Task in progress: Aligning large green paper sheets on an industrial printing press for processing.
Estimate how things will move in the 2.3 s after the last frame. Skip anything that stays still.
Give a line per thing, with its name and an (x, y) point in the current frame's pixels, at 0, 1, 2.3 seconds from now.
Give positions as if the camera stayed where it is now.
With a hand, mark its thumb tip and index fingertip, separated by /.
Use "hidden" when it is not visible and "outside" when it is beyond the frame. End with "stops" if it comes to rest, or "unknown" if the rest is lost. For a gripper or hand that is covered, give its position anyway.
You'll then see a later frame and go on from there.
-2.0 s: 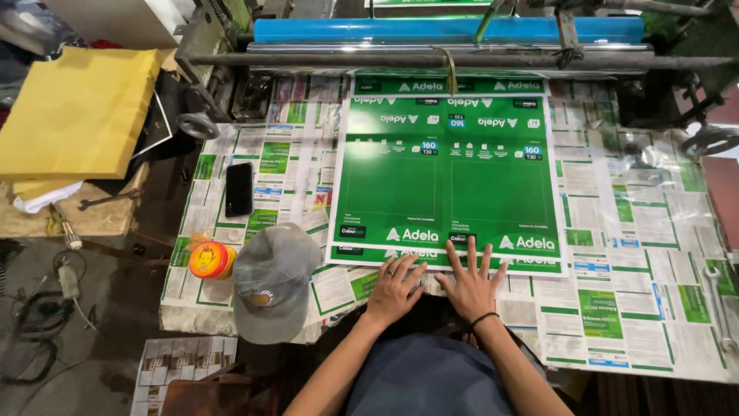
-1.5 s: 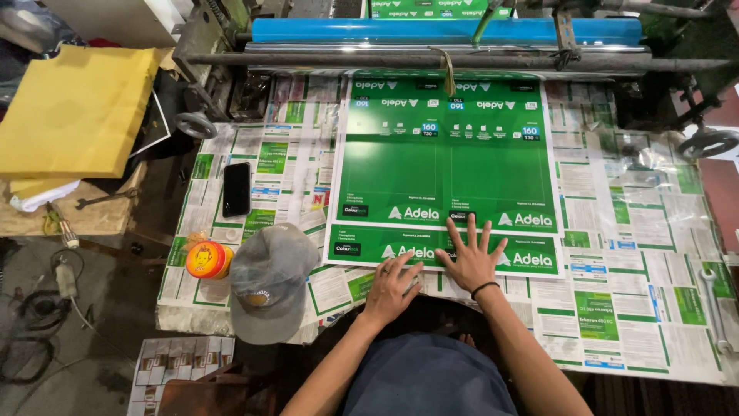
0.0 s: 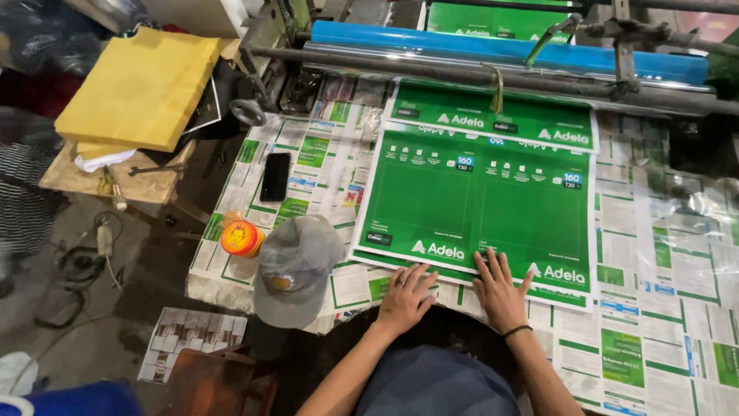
green printed sheet: (479, 199) (489, 156) (491, 111)
green printed sheet: (464, 278) (464, 278) (485, 198)
right hand: (476, 280)/(476, 256) (467, 265)/(481, 235) (494, 272)/(486, 250)

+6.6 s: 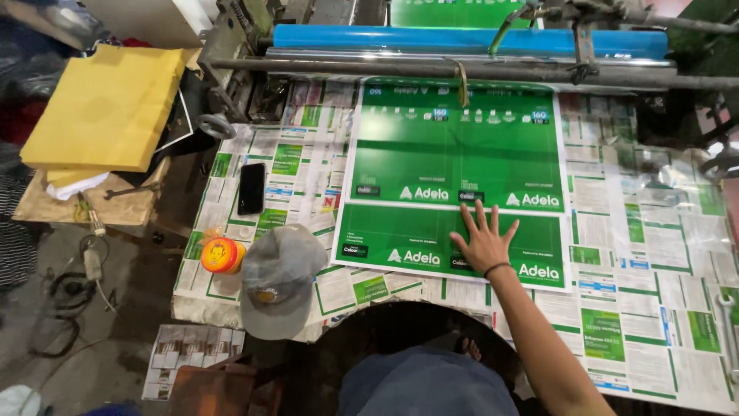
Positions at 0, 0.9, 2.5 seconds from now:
green printed sheet: (460, 133) (460, 109) hidden
green printed sheet: (450, 238) (453, 198) (453, 142)
right hand: (451, 236)/(464, 205) (491, 266)/(469, 252) (455, 237)/(465, 207)

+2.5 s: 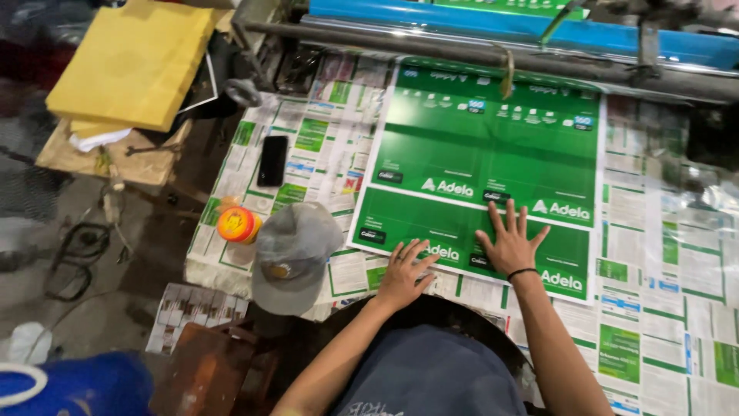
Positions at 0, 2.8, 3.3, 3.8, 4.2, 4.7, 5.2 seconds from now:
green printed sheet: (488, 133) outside hidden hidden hidden hidden hidden
green printed sheet: (469, 239) (515, 127) (518, 99) (518, 99) (518, 99) hidden hidden
green printed sheet: hidden (477, 225) (484, 203) (488, 184) (483, 168) (490, 144) (493, 125)
right hand: (477, 232)/(491, 202) (478, 217)/(497, 186) (482, 278)/(473, 249) (506, 273)/(485, 252) (464, 283)/(480, 252) (466, 254)/(484, 225) (469, 223)/(488, 194)

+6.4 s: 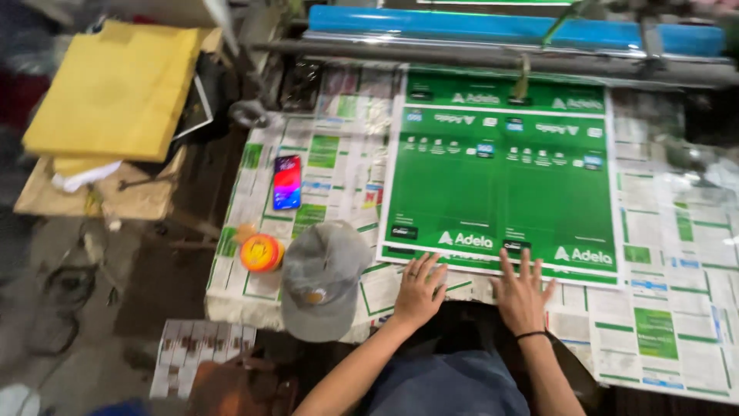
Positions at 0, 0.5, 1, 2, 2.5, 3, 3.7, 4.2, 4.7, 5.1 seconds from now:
green printed sheet: (499, 183) (533, 160) (541, 148) (559, 115) (559, 115) (559, 115) hidden hidden hidden hidden
green printed sheet: (491, 265) (491, 265) (491, 265) (552, 205) (542, 202) (557, 172) (571, 157) (601, 133) stops
green printed sheet: hidden hidden hidden (594, 303) (594, 303) (594, 303) (594, 303) (584, 258) (625, 229) (573, 205)
left hand: (445, 286)/(445, 265) (443, 285)/(443, 265) (445, 285)/(442, 264) (469, 294)/(466, 270) (462, 288)/(463, 266) (461, 286)/(461, 266) (456, 280)/(454, 261) (445, 274)/(447, 262) (477, 292)/(475, 267) (474, 292)/(475, 268)
right hand: (492, 277)/(504, 249) (487, 269)/(503, 239) (486, 253)/(504, 222) (547, 255)/(538, 239) (492, 292)/(508, 259) (489, 266)/(505, 233) (488, 231)/(504, 198) (495, 286)/(491, 253) (527, 254)/(518, 237) (488, 282)/(504, 249)

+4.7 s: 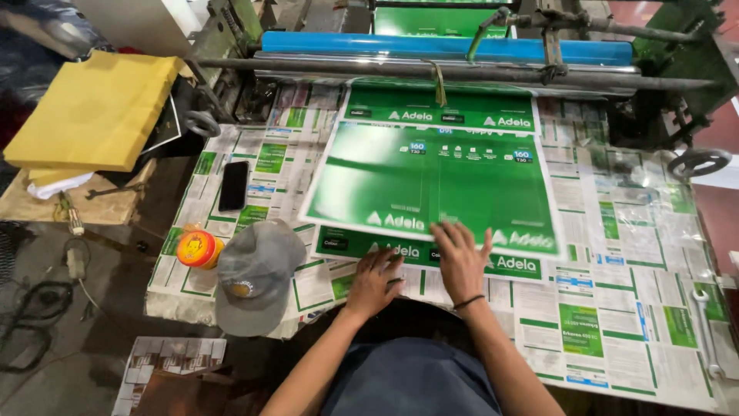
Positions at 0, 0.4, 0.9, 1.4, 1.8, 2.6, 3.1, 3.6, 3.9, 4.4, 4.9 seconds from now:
green printed sheet: (434, 176) (432, 174) (435, 152) (453, 129) (443, 111) (443, 111) (443, 111) hidden hidden hidden hidden
green printed sheet: (427, 254) (427, 254) (427, 254) (427, 254) (444, 213) (430, 180) (432, 158) (433, 144) (429, 130) (409, 120) (409, 120)
green printed sheet: hidden hidden hidden hidden hidden (418, 243) (418, 243) (418, 243) (418, 243) (378, 213) (405, 186)
left hand: (403, 283)/(400, 257) (400, 283)/(400, 259) (398, 281)/(399, 259) (393, 270)/(394, 250) (387, 261)/(391, 250) (400, 284)/(399, 262) (401, 282)/(401, 261) (405, 283)/(400, 254) (396, 270)/(399, 250) (399, 281)/(406, 264) (407, 287)/(407, 264)
right hand: (443, 242)/(434, 226) (418, 275)/(431, 242) (417, 258)/(430, 226) (416, 218)/(434, 188) (411, 280)/(410, 243) (409, 281)/(420, 249) (413, 261)/(425, 230) (412, 239)/(427, 208) (412, 231)/(427, 199) (445, 251)/(423, 232) (426, 276)/(435, 247)

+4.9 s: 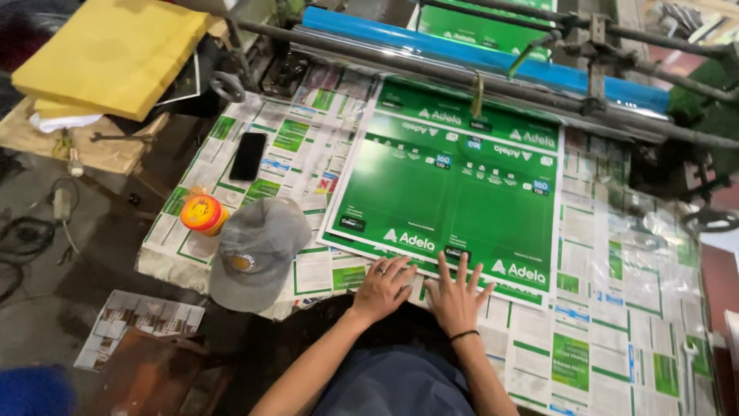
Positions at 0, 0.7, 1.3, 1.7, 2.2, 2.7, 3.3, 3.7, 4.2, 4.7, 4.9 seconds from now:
green printed sheet: (453, 191) (461, 162) (465, 152) (479, 122) (479, 122) (479, 122) (479, 122) hidden hidden hidden hidden
green printed sheet: (430, 267) (430, 267) (430, 267) (450, 220) (459, 202) (461, 182) (462, 157) (467, 146) (483, 119) stops
green printed sheet: hidden hidden hidden (456, 256) (456, 256) (456, 256) (456, 256) (456, 256) (501, 205) (513, 193) (499, 187)
left hand: (410, 290)/(415, 267) (411, 287)/(414, 266) (406, 275)/(409, 254) (406, 262)/(413, 247) (417, 291)/(419, 276) (417, 288)/(419, 273) (415, 287)/(417, 273) (415, 284)/(415, 262) (411, 272)/(421, 264) (417, 292)/(422, 271) (417, 291)/(422, 270)
right hand: (429, 282)/(443, 255) (424, 256)/(442, 228) (426, 232)/(445, 205) (424, 282)/(428, 243) (433, 273)/(441, 250) (423, 276)/(445, 247) (426, 250)/(447, 221) (431, 231)/(453, 203) (447, 273)/(443, 244) (435, 276)/(449, 251) (423, 285)/(442, 257)

